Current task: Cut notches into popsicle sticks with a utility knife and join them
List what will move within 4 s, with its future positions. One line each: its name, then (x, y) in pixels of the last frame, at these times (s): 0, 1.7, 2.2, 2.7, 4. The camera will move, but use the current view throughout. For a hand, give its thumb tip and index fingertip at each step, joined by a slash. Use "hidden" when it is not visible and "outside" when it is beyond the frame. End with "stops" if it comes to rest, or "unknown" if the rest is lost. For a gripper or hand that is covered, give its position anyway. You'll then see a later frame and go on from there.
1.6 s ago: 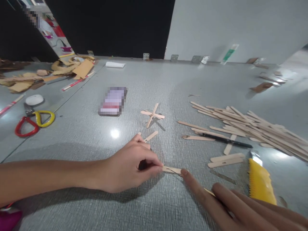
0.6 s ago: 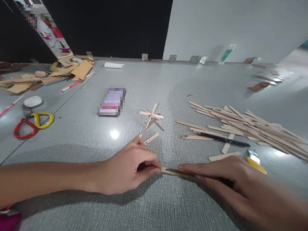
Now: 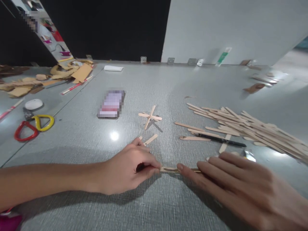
notched wooden popsicle stick: (173, 170) (173, 166) (175, 163) (178, 163) (176, 167)
slim yellow and black utility knife: (202, 171) (206, 172) (219, 169) (236, 165) (201, 168)
left hand: (157, 169)/(159, 176) (159, 163)/(147, 176) (160, 161)/(147, 176) (162, 162)/(150, 175) (163, 166)/(157, 171)
right hand: (214, 180)/(181, 166) (228, 192)/(191, 178) unknown

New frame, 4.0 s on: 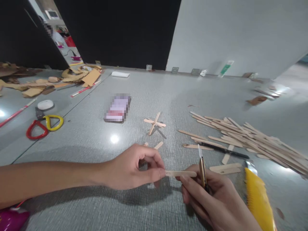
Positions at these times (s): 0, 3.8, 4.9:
notched wooden popsicle stick: (179, 174) (172, 185) (173, 185)
slim yellow and black utility knife: (204, 176) hidden (204, 216)
left hand: (166, 173)/(161, 178) (163, 174)/(151, 183) (163, 174)/(150, 182)

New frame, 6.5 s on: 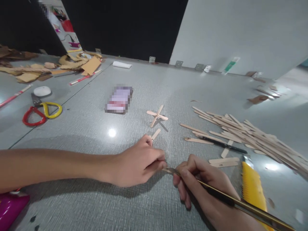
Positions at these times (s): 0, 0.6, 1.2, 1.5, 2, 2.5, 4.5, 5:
notched wooden popsicle stick: (172, 172) (171, 172) (173, 172) (173, 172) (172, 173) (178, 167) (185, 186) (184, 186)
slim yellow and black utility knife: (222, 196) (224, 191) (231, 189) (215, 207) (208, 203) (226, 205) hidden hidden
left hand: (164, 163)/(153, 171) (161, 166)/(155, 175) (160, 167)/(157, 173) (161, 167)/(158, 174) (161, 166)/(158, 174) (164, 161)/(161, 168) (164, 169)/(178, 167) (161, 172)/(181, 169)
right hand: (177, 167)/(181, 187) (180, 166)/(183, 184) (188, 161)/(188, 181) (179, 176)/(180, 189) (180, 175)/(182, 192) (200, 168)/(186, 165) unknown

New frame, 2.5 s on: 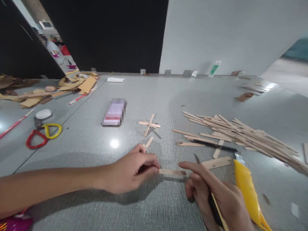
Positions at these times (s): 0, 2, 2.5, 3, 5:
notched wooden popsicle stick: (172, 172) (175, 189) (175, 190) (174, 189) (171, 184)
slim yellow and black utility knife: (215, 204) hidden hidden (191, 206) (199, 204)
left hand: (158, 168)/(156, 174) (156, 175)/(166, 172) (155, 179)/(169, 174) (155, 177)/(163, 184) (160, 166)/(153, 174)

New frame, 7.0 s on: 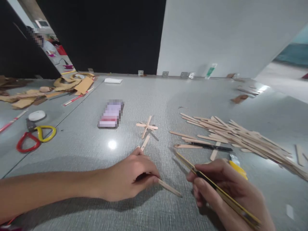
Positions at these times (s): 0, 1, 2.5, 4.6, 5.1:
slim yellow and black utility knife: (217, 189) (216, 200) (216, 192) hidden hidden
left hand: (158, 178)/(157, 186) (155, 171)/(152, 181) (154, 170)/(152, 181) (155, 172)/(148, 182) (157, 173)/(148, 182)
right hand: (195, 176)/(194, 175) (193, 179)/(184, 181) (191, 182)/(187, 161) unknown

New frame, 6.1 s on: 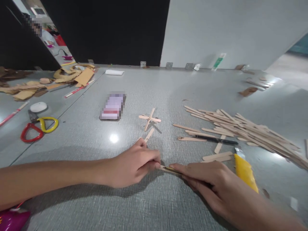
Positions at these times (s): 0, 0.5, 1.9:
right hand: (186, 175)/(165, 169) (184, 168)/(170, 164) (206, 193)/(175, 172)

